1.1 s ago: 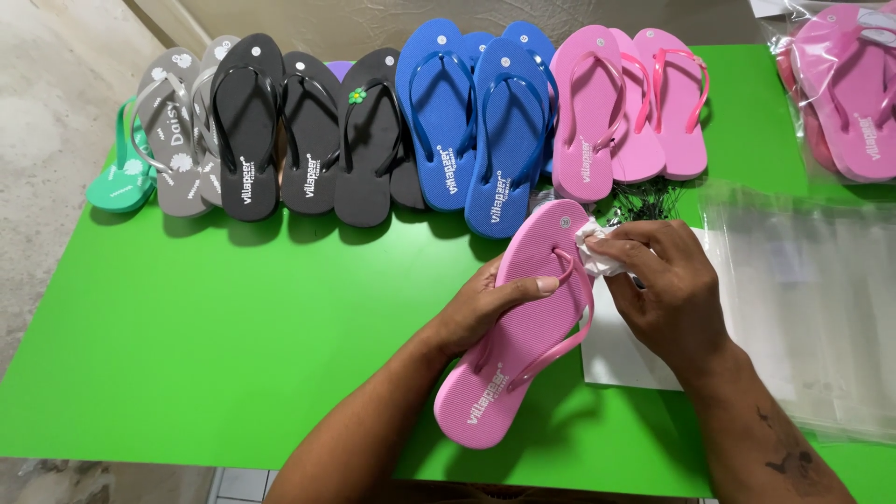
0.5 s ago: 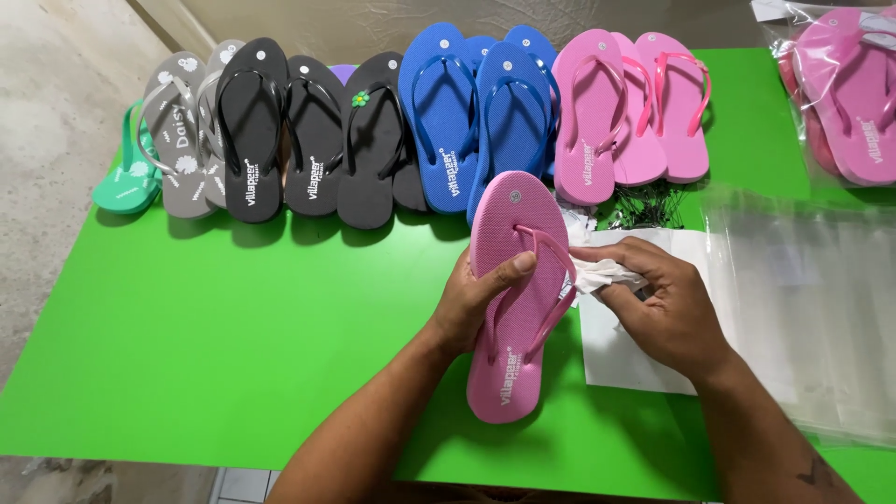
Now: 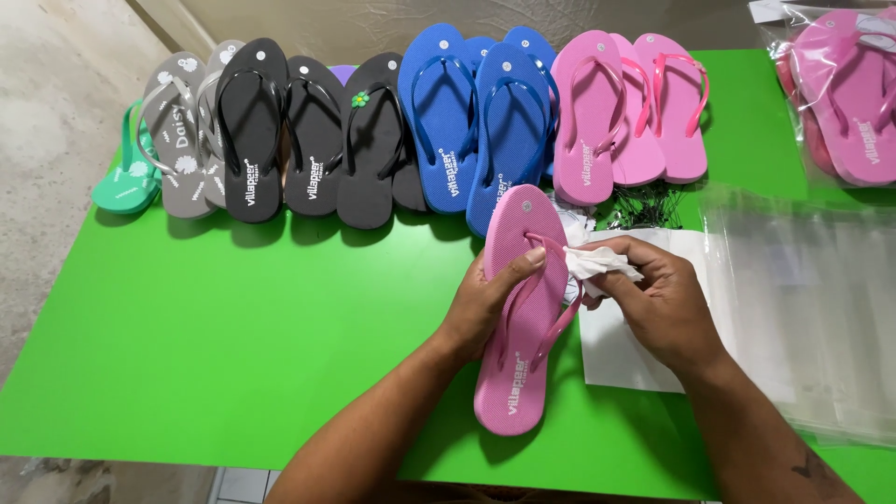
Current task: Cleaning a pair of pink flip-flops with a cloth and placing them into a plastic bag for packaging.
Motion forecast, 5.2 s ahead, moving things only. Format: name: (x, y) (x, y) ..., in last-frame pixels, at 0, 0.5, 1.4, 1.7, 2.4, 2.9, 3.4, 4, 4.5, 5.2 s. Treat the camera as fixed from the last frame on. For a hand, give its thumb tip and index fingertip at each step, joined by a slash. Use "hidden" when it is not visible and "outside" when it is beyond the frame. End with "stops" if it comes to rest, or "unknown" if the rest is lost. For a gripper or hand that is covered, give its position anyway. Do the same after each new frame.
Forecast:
pink flip-flop: (521, 311) (527, 321) (515, 294) (525, 301) (531, 316) (540, 309) (539, 311) (535, 305) (530, 297) (535, 294)
white cleaning cloth: (596, 265) (597, 262) (598, 254) (609, 251) (615, 247) (606, 258) (608, 252) (612, 250) (599, 257) (604, 254)
left hand: (545, 257)/(545, 240) (549, 248)/(558, 260) (513, 239)/(543, 237) (519, 239)/(552, 250) (539, 260)/(548, 276) (580, 304)/(576, 279) (573, 305)/(572, 284) (569, 303)/(568, 281) (562, 284)/(561, 265) (568, 288)/(571, 280)
right hand: (593, 272)/(578, 254) (585, 265)/(574, 251) (585, 264)/(587, 240) (591, 256)/(596, 244) (609, 252)/(611, 237) (607, 251)/(590, 235) (595, 248)/(593, 234) (598, 246)/(598, 238) (589, 255)/(587, 246) (598, 253)/(593, 245)

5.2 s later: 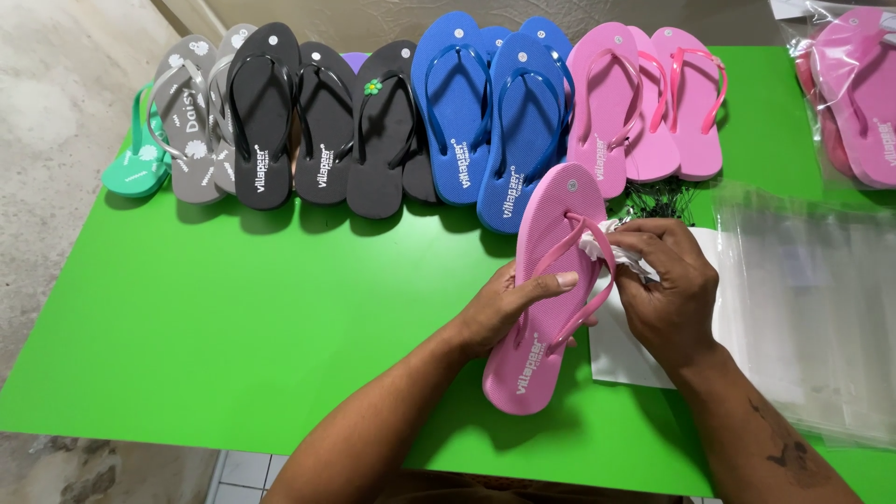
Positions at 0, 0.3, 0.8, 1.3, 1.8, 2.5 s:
pink flip-flop: (546, 288) (536, 278) (549, 286) (544, 283) (543, 277) (541, 268)
white cleaning cloth: (616, 251) (621, 246) (561, 253) (553, 237) (551, 249) (562, 255)
left hand: (581, 283)/(582, 275) (513, 235)/(573, 244) (514, 241)/(584, 247) (530, 241)/(591, 245) (532, 248)/(590, 259) (517, 247)/(579, 246)
right hand: (610, 249)/(605, 241) (618, 252)/(628, 236) (575, 272)/(562, 248) (549, 277)/(542, 227) (556, 278)/(537, 246) (597, 276)/(573, 242)

